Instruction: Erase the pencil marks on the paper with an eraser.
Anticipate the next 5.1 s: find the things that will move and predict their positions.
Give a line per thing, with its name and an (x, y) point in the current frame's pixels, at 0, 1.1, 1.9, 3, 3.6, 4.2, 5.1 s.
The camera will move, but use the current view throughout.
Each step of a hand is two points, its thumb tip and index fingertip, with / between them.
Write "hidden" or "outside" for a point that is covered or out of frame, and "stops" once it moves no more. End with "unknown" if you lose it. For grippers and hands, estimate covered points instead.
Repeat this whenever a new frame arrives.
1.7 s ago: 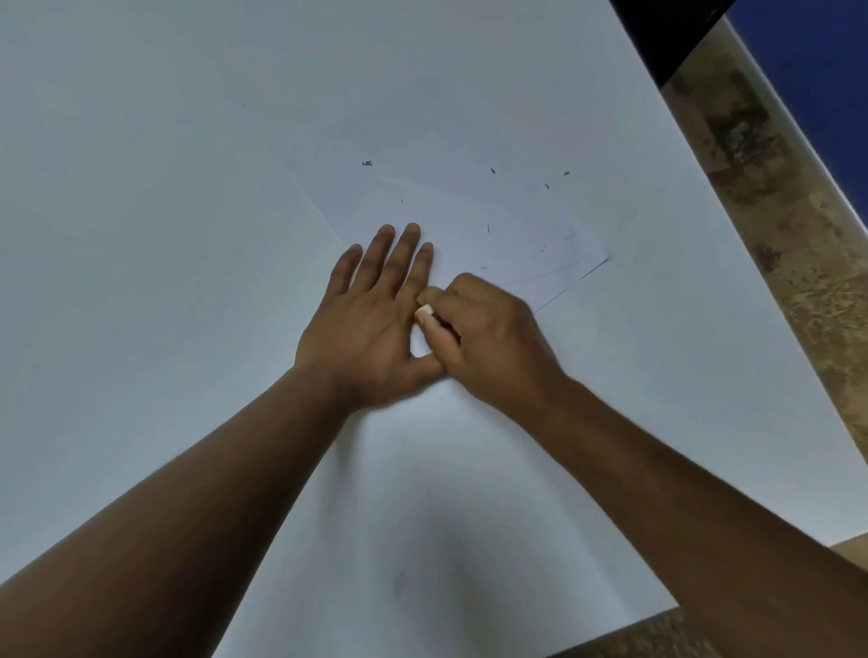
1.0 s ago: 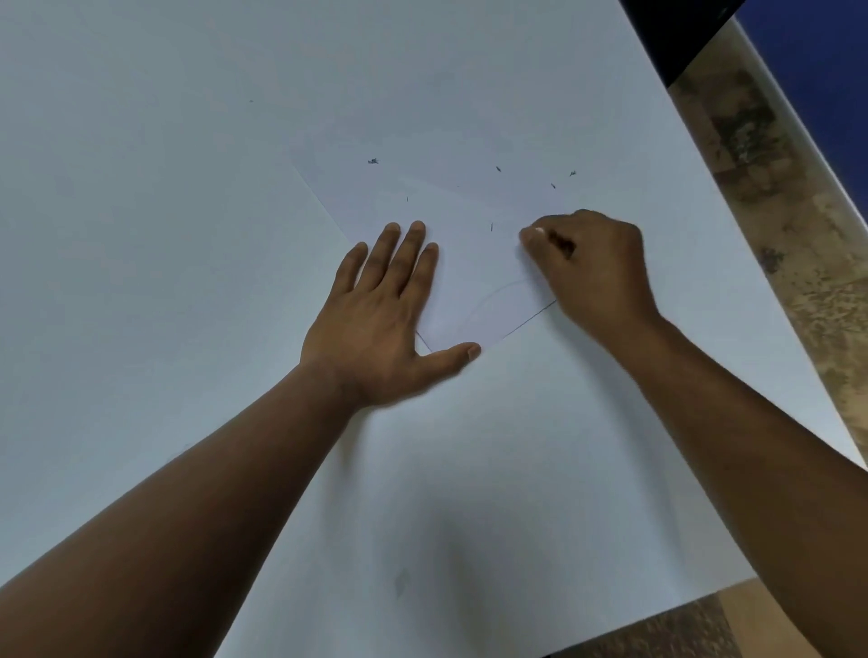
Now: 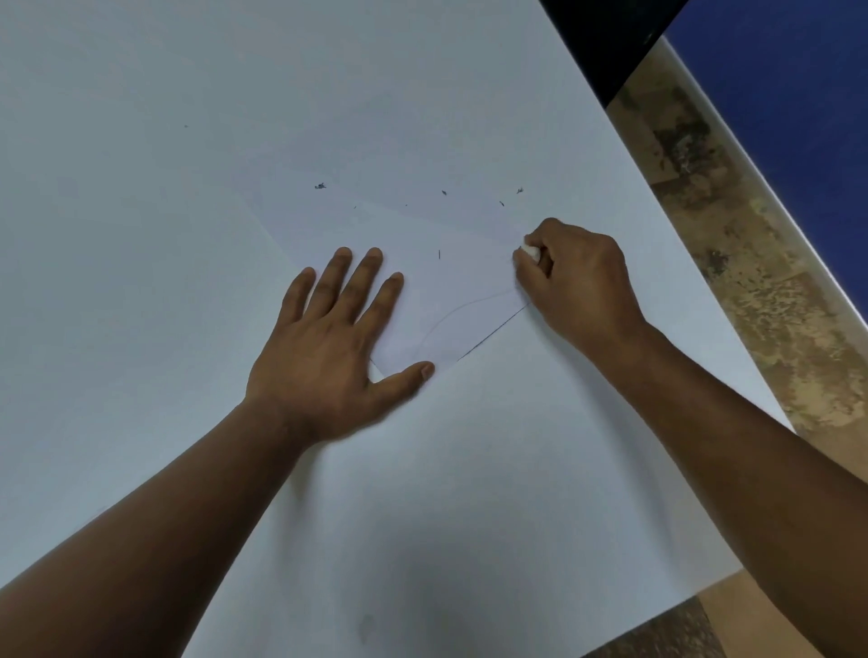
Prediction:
small white eraser: (530, 252) (441, 315) (419, 342) (460, 300) (487, 292) (554, 247) (475, 314)
left hand: (423, 357)/(392, 269) (430, 363)/(404, 269) (427, 365)/(401, 269) (476, 337)/(444, 244) (481, 334)/(442, 249) stops
right hand: (531, 245)/(537, 258) (439, 314)/(436, 310) (416, 339)/(419, 344) (457, 300)/(461, 300) (491, 287)/(499, 297) (559, 242)/(565, 254) (480, 307)/(480, 309)

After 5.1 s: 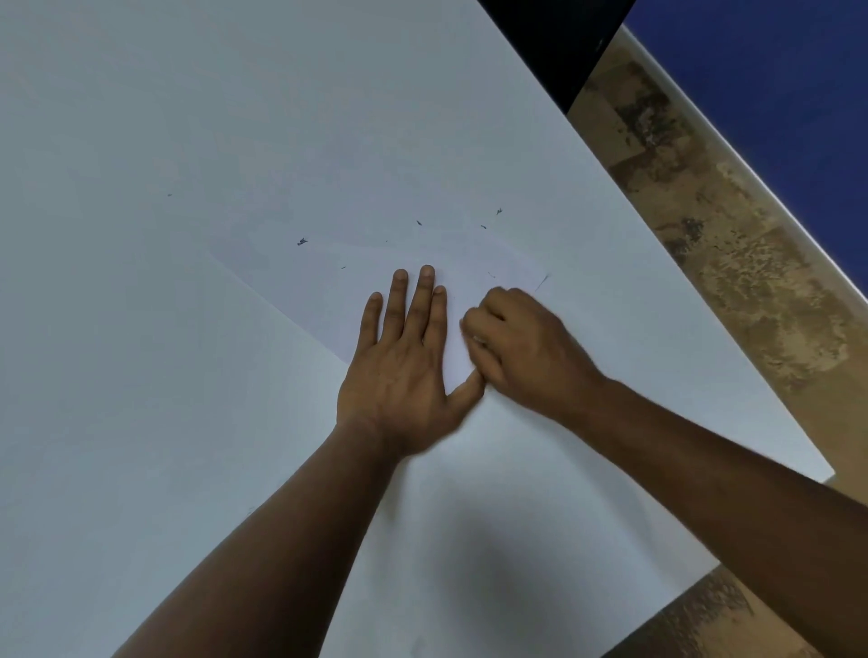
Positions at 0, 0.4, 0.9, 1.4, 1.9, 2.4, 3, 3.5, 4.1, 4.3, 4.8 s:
small white eraser: (475, 339) (523, 252) (502, 283) (480, 316) (406, 372) (415, 335) (403, 302) (395, 227) (414, 180) (358, 242) (360, 209)
left hand: (481, 361)/(434, 283) (482, 359)/(434, 281) (479, 357)/(433, 282) (393, 337)/(347, 277) (424, 403)/(356, 311) (425, 401)/(355, 311) (375, 367)/(305, 305) (380, 365)/(312, 310) stops
right hand: (478, 333)/(479, 333) (528, 246)/(529, 253) (530, 235)/(526, 225) (478, 319)/(468, 312) (410, 372)/(404, 369) (415, 335)/(412, 332) (402, 301)/(396, 297) (402, 227)/(401, 236) (425, 176)/(424, 190) (363, 237)/(356, 236) (365, 204)/(361, 211)

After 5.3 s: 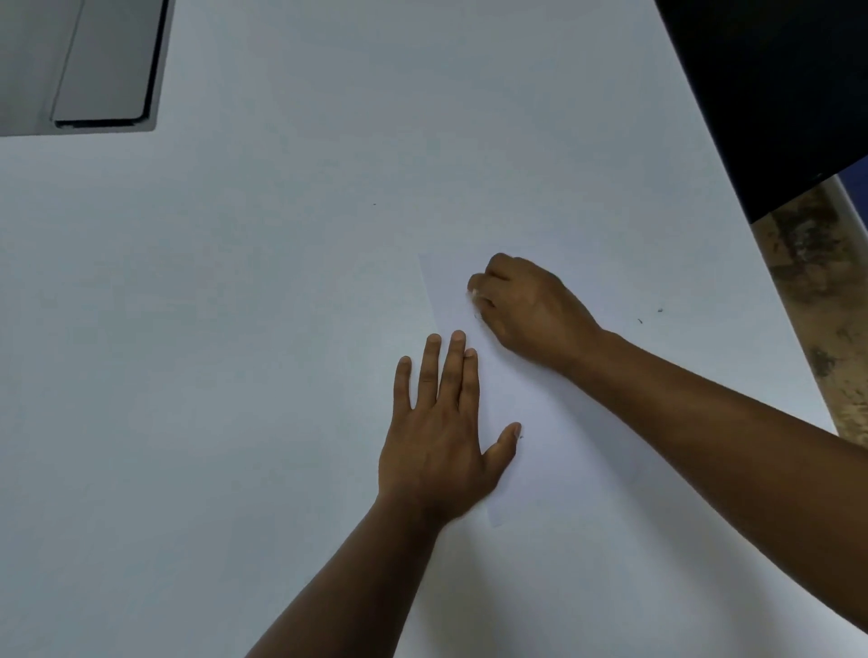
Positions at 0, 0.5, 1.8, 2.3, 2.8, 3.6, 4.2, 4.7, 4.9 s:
small white eraser: (473, 294) (483, 231) (572, 280) (494, 407) (490, 399) (487, 424) (590, 371) (611, 379) (628, 379)
left hand: (513, 418)/(467, 348) (509, 420)/(464, 351) (508, 419)/(468, 350) (499, 459)/(457, 362) (510, 469)/(459, 363) (517, 478)/(460, 345) stops
right hand: (485, 294)/(481, 293) (490, 230)/(485, 237) (568, 282)/(565, 268) (499, 409)/(491, 399) (487, 401)/(484, 389) (503, 439)/(499, 422) (609, 377)/(604, 385) (625, 385)/(622, 395) (639, 383)/(634, 391)

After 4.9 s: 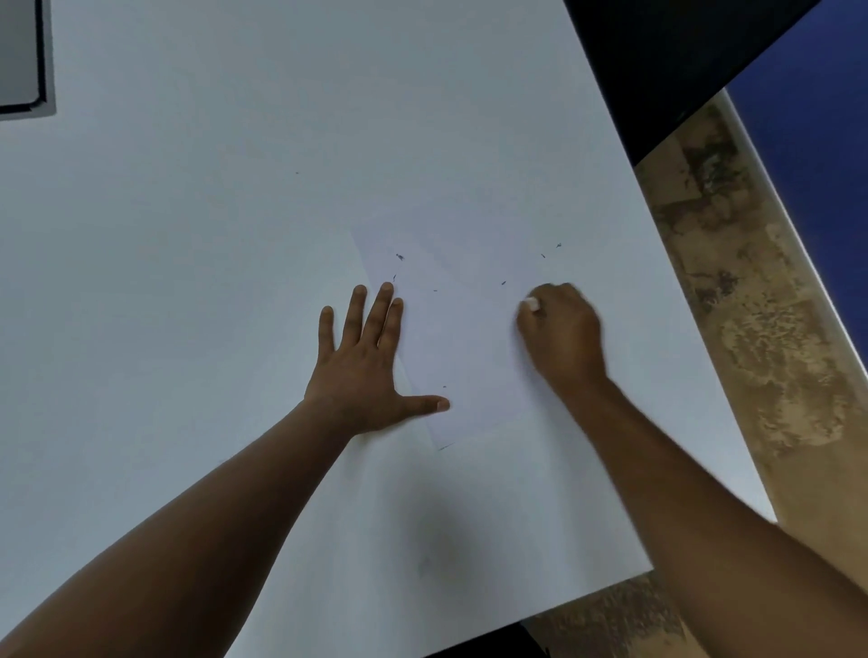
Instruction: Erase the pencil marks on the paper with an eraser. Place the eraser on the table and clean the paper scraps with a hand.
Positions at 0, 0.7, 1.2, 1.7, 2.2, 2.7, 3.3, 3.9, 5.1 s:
small white eraser: (532, 304) (422, 332) (450, 272) (526, 226) (498, 287) (529, 308) (548, 280) (467, 182) (423, 164)
left hand: (449, 396)/(392, 293) (448, 394)/(394, 293) (448, 395)/(393, 296) (450, 395)/(393, 295) (449, 305)/(434, 282) (512, 286)/(516, 310) (469, 325)/(477, 305) (407, 330)/(394, 310) (392, 327)/(379, 291)
right hand: (540, 306)/(538, 314) (424, 331)/(424, 329) (455, 269)/(452, 272) (530, 228)/(528, 238) (512, 287)/(500, 278) (539, 302)/(532, 309) (561, 273)/(554, 268) (465, 186)/(465, 187) (425, 344)/(409, 310)

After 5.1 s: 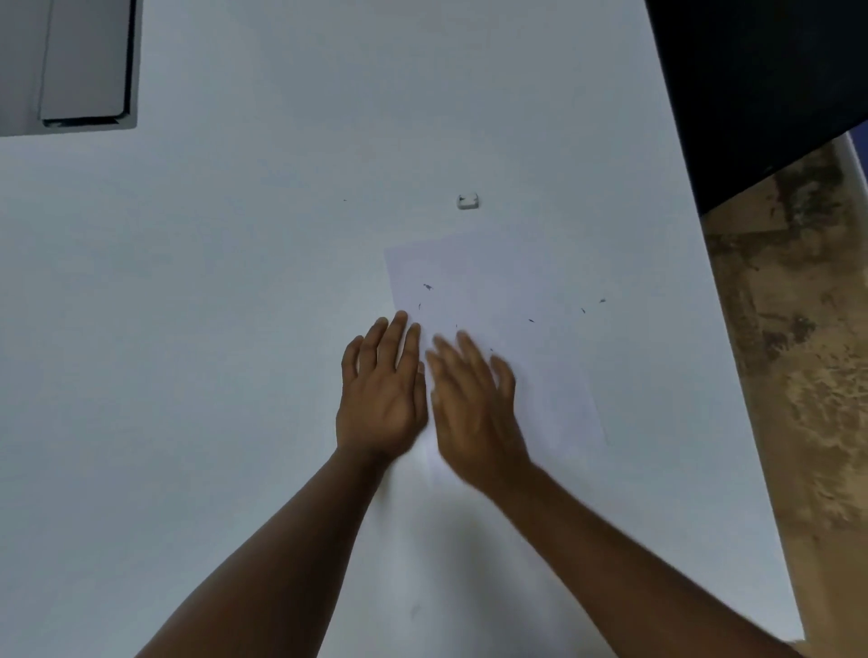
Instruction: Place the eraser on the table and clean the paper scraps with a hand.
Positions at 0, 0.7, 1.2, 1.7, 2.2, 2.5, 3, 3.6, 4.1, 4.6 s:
dark eraser crumbs: (530, 320) (530, 320) (530, 320) (530, 320) (584, 317) (603, 309) stops
right hand: (444, 392)/(434, 354) (503, 426)/(536, 374) (555, 424)/(586, 376) (429, 427)/(453, 369) (508, 407)/(538, 357) (525, 427)/(548, 375) (436, 403)/(451, 350) (517, 374)/(545, 328) (517, 348)/(550, 312) (423, 318)/(454, 275)

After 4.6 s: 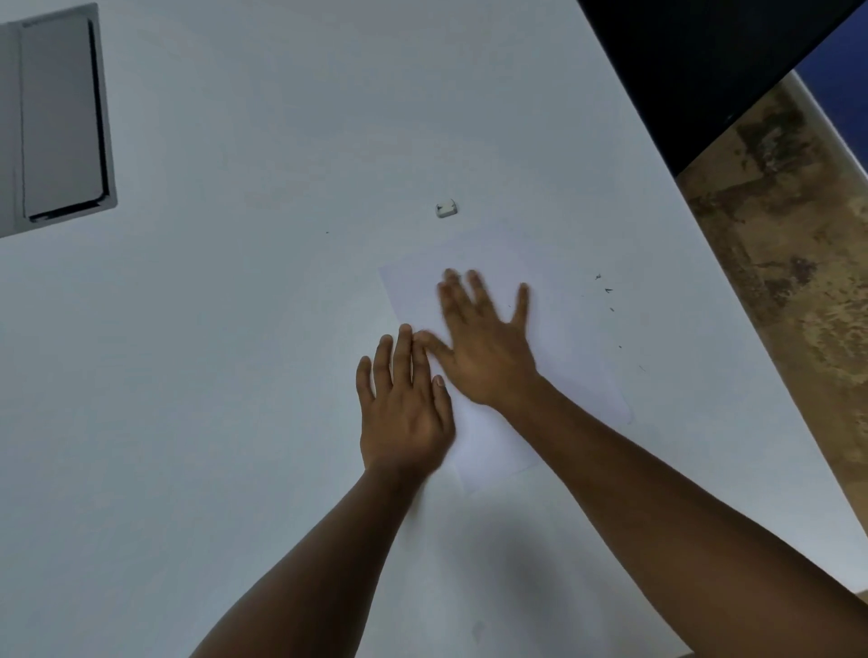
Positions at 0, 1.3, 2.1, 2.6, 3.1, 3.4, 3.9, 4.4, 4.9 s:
white sheet of paper: (491, 342) (491, 342) (504, 361) (543, 371) (572, 366) stops
left hand: (433, 378)/(409, 337) (431, 380)/(408, 338) (425, 391)/(404, 347) (494, 401)/(459, 355) (680, 396)/(645, 342) (668, 365)/(652, 311) (676, 353)/(652, 304) (658, 378)/(627, 329) (625, 285)/(591, 246)
right hand: (426, 328)/(447, 282) (463, 345)/(489, 296) (688, 392)/(706, 342) (696, 418)/(715, 365) (694, 415)/(713, 364) stops

